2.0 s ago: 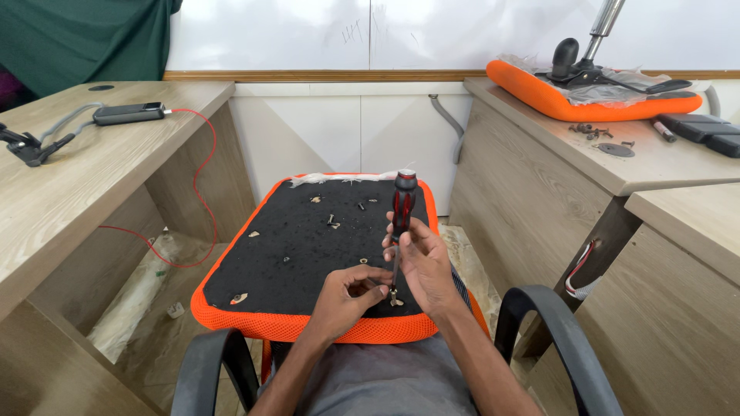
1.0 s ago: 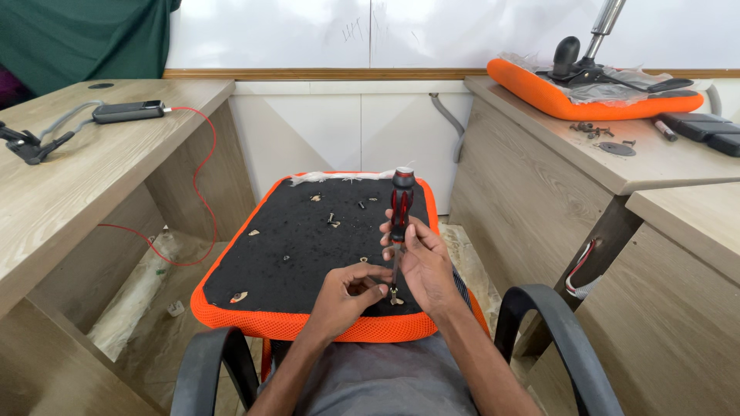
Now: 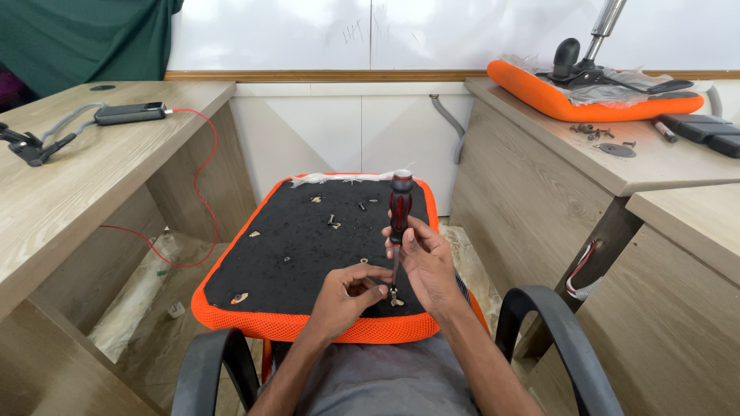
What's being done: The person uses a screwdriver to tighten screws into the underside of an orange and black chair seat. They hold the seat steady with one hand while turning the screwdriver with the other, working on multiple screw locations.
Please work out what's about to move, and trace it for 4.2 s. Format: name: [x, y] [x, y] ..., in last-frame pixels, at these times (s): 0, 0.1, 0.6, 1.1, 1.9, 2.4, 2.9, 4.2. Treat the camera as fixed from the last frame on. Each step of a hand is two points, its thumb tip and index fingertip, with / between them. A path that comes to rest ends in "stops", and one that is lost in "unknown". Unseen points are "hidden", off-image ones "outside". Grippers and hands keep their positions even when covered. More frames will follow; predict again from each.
red and black screwdriver: [398, 229] [395, 229] [396, 228] [398, 228] [379, 240] [396, 227] [397, 228] [434, 221]
silver screw: [393, 296] [394, 296] [394, 295] [393, 295] [396, 295] [394, 295] [394, 295] [378, 274]
right hand: [408, 230]/[391, 215] [406, 230]/[388, 218] [409, 226]/[388, 215] [411, 225]/[392, 214] [394, 227]/[378, 225] [396, 231]/[389, 217] [400, 227]/[387, 210] [448, 212]/[433, 202]

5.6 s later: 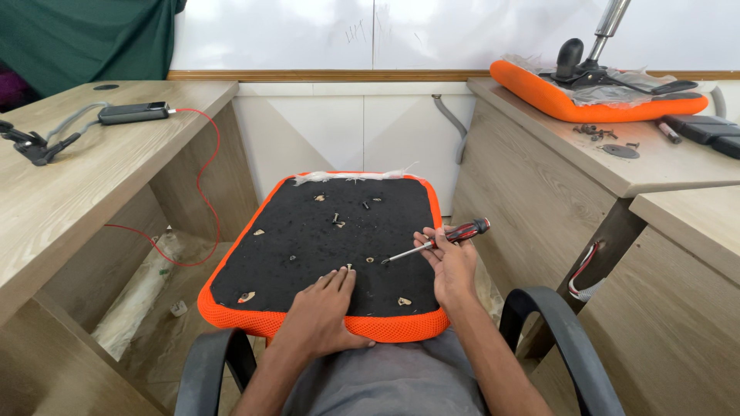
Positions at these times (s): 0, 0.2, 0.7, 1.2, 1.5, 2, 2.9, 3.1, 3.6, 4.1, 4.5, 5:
red and black screwdriver: [439, 240] [443, 240] [453, 238] [452, 236] [448, 237] [443, 240] [445, 251] [453, 251] [443, 250] [472, 239] [425, 247] [412, 247]
orange and black chair seat: [333, 251] [336, 250] [345, 244] [342, 245] [345, 246] [345, 246] [345, 246] [345, 246] [349, 245] [369, 242] [383, 247] [382, 247]
silver screw: [349, 267] [357, 267] [374, 256] [378, 243] [368, 237] [353, 229] [383, 220] stops
left hand: [369, 347]/[345, 270] [379, 339]/[352, 273] [418, 311]/[375, 259] [421, 273]/[377, 244] [399, 245]/[365, 228] [389, 251]/[371, 246] [368, 273]/[353, 246] [309, 256]/[287, 229] [276, 249]/[239, 248] [314, 255]/[264, 262] [344, 268]/[292, 261] [354, 275]/[353, 266]
right hand: [441, 230]/[442, 228] [447, 229]/[447, 228] [462, 226]/[457, 227] [460, 225]/[454, 227] [455, 227]/[451, 227] [449, 227]/[446, 227] [444, 232]/[444, 229] [461, 223]/[446, 230] [442, 229]/[439, 236] [487, 214]/[478, 222] [435, 224]/[427, 228] [405, 232]/[411, 230]

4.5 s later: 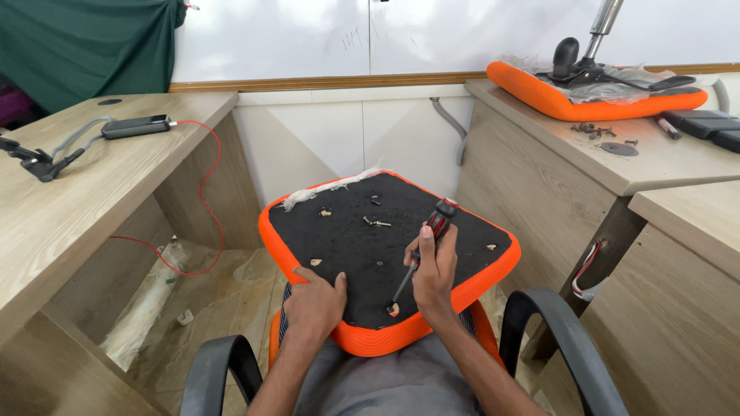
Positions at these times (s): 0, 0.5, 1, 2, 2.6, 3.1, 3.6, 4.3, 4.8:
red and black screwdriver: [421, 251] [408, 251] [410, 252] [389, 245] [393, 244] [392, 245] [391, 250] [386, 243] [387, 242]
left hand: [343, 273]/[291, 266] [352, 279]/[351, 271] [347, 277]/[347, 268] [370, 284]/[370, 278] [390, 290]/[392, 283] [389, 294]/[390, 286] stops
right hand: [430, 227]/[422, 231] [401, 236]/[407, 234] [405, 237]/[411, 233] [377, 239]/[382, 244] [391, 238]/[380, 236] [394, 238]/[379, 240] [401, 244]/[377, 248] [396, 240]/[380, 237] [402, 239]/[382, 239]

